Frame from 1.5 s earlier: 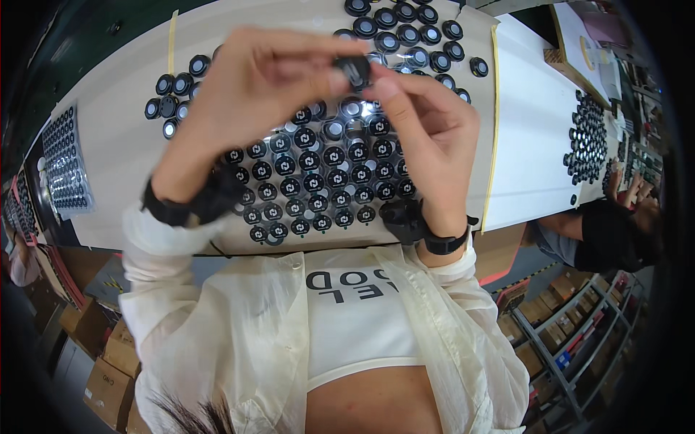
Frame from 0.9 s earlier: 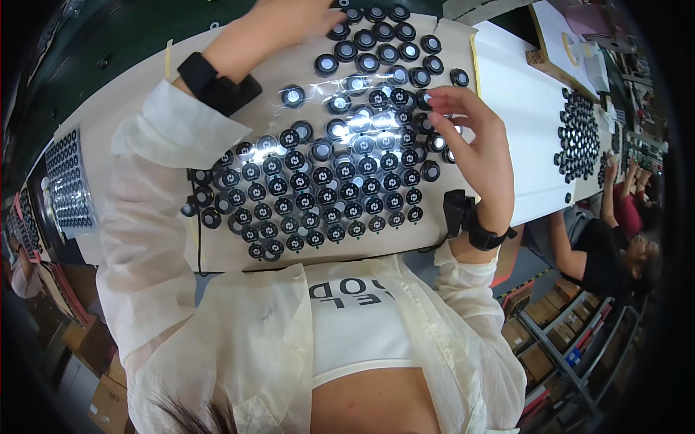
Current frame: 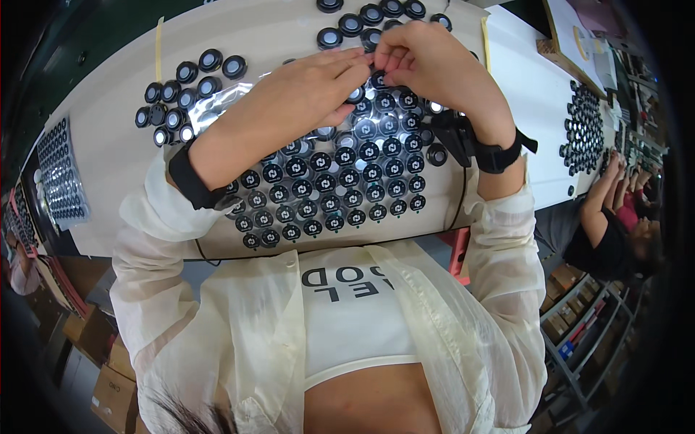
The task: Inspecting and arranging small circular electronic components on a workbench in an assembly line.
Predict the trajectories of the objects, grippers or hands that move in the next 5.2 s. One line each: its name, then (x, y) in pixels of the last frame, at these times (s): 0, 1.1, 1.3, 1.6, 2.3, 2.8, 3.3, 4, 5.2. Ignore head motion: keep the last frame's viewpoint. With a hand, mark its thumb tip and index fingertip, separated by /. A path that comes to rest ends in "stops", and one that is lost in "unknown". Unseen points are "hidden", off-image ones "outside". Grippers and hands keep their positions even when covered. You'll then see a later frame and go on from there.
black round component: (354, 93) (339, 99) (341, 97) (342, 100) (344, 100) (327, 58) hidden hidden hidden
black round component: (330, 3) (330, 3) (330, 3) (330, 3) (330, 3) (330, 3) (330, 3) (378, 68) (343, 96)
round black logo sticker: (379, 79) (369, 106) (359, 103) (349, 102) (349, 100) hidden hidden hidden hidden
round black logo sticker: hidden hidden hidden hidden hidden hidden (407, 79) (402, 79) (376, 106)
left hand: (345, 104)/(359, 74) (325, 126)/(338, 65) (322, 128)/(337, 67) (323, 131)/(336, 68) (329, 129)/(344, 72) (322, 83)/(332, 27) outside (367, 102)/(390, 71) (336, 124)/(348, 60)
right hand: (394, 73)/(390, 59) (387, 115)/(388, 87) (376, 111)/(379, 90) (370, 108)/(371, 89) (366, 107)/(368, 87) (344, 117)/(345, 69) (421, 95)/(421, 63) (410, 79)/(406, 60) (394, 112)/(397, 90)

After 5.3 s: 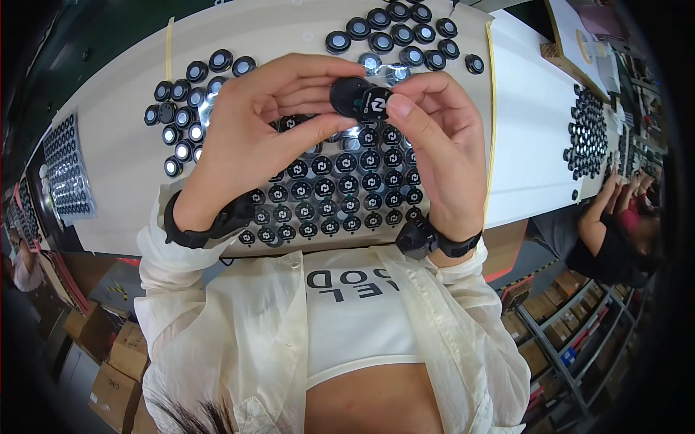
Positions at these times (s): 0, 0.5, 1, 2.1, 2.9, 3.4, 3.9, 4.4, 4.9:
black round component: hidden hidden hidden hidden (354, 118) (356, 109) (360, 97) (345, 102) (348, 101)
round black logo sticker: (377, 104) (363, 101) (358, 97) hidden hidden hidden hidden hidden hidden
round black logo sticker: hidden hidden hidden hidden (390, 115) (398, 116) (410, 117) (359, 105) (356, 102)
left hand: (343, 124)/(352, 63) (339, 121)/(346, 67) (333, 120)/(343, 71) outside (346, 129)/(360, 107) (345, 127)/(370, 104) (341, 124)/(363, 82) (324, 122)/(335, 78) (330, 122)/(332, 78)
right hand: (394, 108)/(396, 88) (383, 102)/(381, 81) (376, 97)/(373, 80) (444, 104)/(452, 84) (397, 113)/(394, 97) (421, 136)/(420, 130) (424, 119)/(425, 102) (378, 109)/(378, 84) (376, 104)/(376, 82)

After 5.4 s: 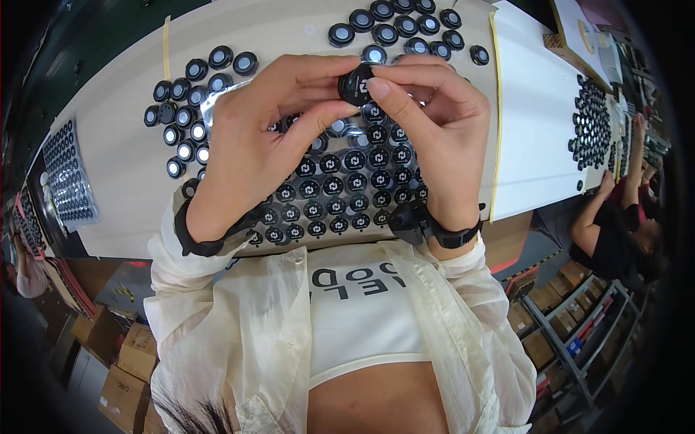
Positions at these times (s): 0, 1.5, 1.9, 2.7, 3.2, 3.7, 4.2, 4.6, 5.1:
black round component: (341, 35) (343, 35) (329, 41) hidden hidden hidden (358, 128) (322, 155) (341, 132)
round black logo sticker: hidden hidden hidden (376, 111) (390, 143) (484, 154) (407, 128) (508, 104) (371, 126)
left hand: (337, 111)/(342, 62) (346, 44)/(350, 24) (331, 54)/(341, 28) (324, 125)/(347, 97) (327, 130)/(357, 90) (333, 132)/(367, 89) (347, 137)/(363, 116) (316, 152)/(334, 111) (326, 159)/(295, 27)
right hand: (376, 90)/(381, 69) (434, 92)/(433, 67) (381, 114)/(379, 91) (384, 99)/(380, 88) (413, 141)/(416, 132) (482, 173)/(507, 151) (417, 136)/(429, 116) (493, 115)/(512, 106) (391, 133)/(395, 113)

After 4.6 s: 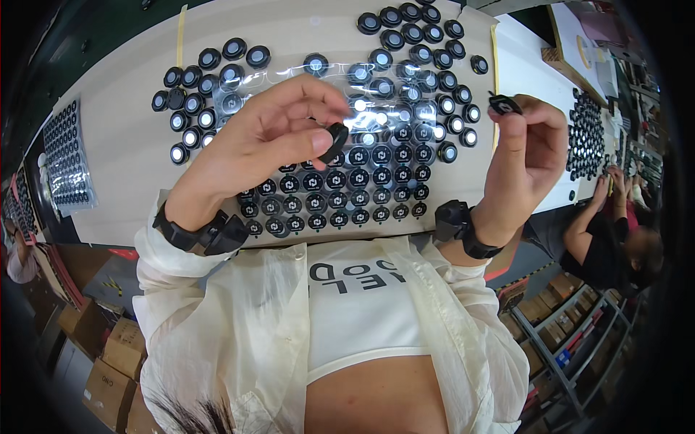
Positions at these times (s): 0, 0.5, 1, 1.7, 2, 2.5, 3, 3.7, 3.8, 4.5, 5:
black round component: (333, 142) (355, 120) (357, 109) (352, 98) (306, 9) hidden hidden hidden hidden hidden hidden
black round component: (369, 23) (369, 23) (369, 23) (369, 23) (369, 23) (369, 23) (373, 100) (347, 92) (345, 96) (352, 99) (356, 104)
round black logo sticker: (504, 105) (380, 119) (366, 113) (356, 99) hidden hidden hidden hidden hidden hidden hidden
round black logo sticker: hidden (336, 24) (323, 23) (333, 32) (350, 32) (380, 32) (408, 35) (432, 93) (414, 96) (376, 108) (366, 107)
left hand: (326, 141)/(344, 105) (335, 148)/(319, 23) (330, 127)/(291, 21) (339, 113)/(303, 27) (302, 10)/outside outside (364, 112)/(396, 36) (344, 107)/(363, 58) (334, 107)/(366, 68) (338, 124)/(356, 67) (337, 122)/(354, 74)
right hand: (490, 115)/(508, 108) (398, 126)/(402, 108) (385, 116)/(385, 98) (363, 104)/(375, 92) (378, 87)/(393, 86) (446, 98)/(458, 101) (442, 87)/(452, 65) (441, 98)/(451, 84) (432, 106)/(437, 83) (393, 107)/(388, 84) (385, 105)/(379, 87)

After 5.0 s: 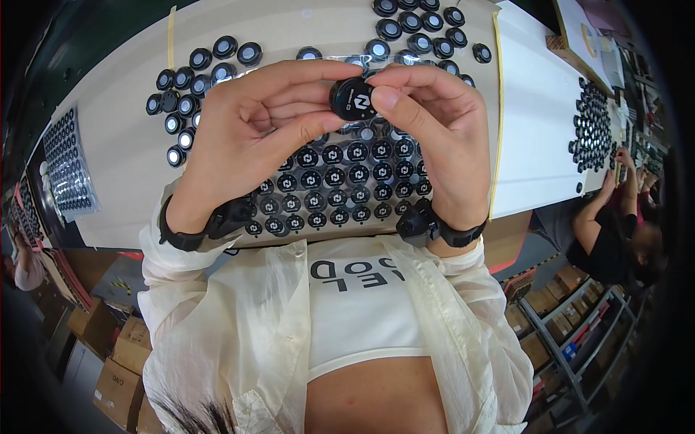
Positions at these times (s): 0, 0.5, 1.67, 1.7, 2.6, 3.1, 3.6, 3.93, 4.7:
black round component: (384, 5) (384, 5) (384, 5) (384, 5) hidden hidden hidden (403, 72) (359, 120)
round black logo sticker: hidden hidden hidden hidden (421, 107) (455, 148) (610, 199) (519, 104) (478, 59)
left hand: (330, 121)/(346, 68) (330, 116)/(350, 67) outside outside (382, 120)/(404, 103) (383, 122)/(406, 106) (382, 121)/(408, 105) (390, 99)/(429, 51) (353, 148)/(370, 101)
right hand: (381, 101)/(375, 81) (372, 93)/(371, 78) (448, 93)/(455, 82) (445, 95)/(453, 81) (434, 106)/(430, 90) (479, 152)/(479, 147) (602, 202)/(621, 200) (525, 120)/(543, 109) (491, 72)/(510, 60)

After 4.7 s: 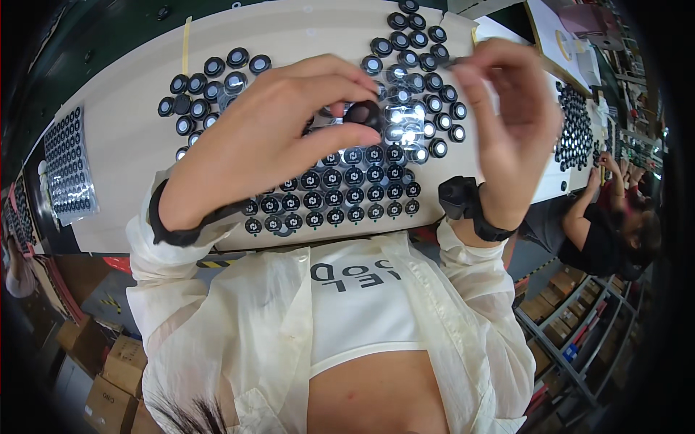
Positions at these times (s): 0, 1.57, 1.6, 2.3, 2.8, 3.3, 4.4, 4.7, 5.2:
black round component: (364, 116) (347, 89) (347, 89) (343, 84) hidden hidden hidden hidden hidden
black round component: (397, 21) (397, 21) (397, 21) (397, 21) (397, 21) (397, 21) outside (330, 6) (379, 58)
round black logo sticker: (456, 63) (354, 90) (354, 90) (346, 85) hidden hidden hidden hidden hidden
round black logo sticker: hidden (347, 58) (347, 58) (345, 54) hidden hidden (366, 8) (377, 18) (397, 56)
left hand: (359, 140)/(372, 102) (330, 110)/(340, 61) (330, 109)/(340, 60) (323, 98)/(341, 58) outside (374, 12)/outside outside outside (368, 57)/(375, 42)
right hand: (467, 71)/(481, 61) (376, 93)/(375, 80) (375, 93)/(375, 80) (357, 85)/(366, 77) (425, 68)/(422, 52) (424, 72)/(427, 55) (392, 66)/(409, 34) (396, 66)/(418, 31) (405, 67)/(409, 51)

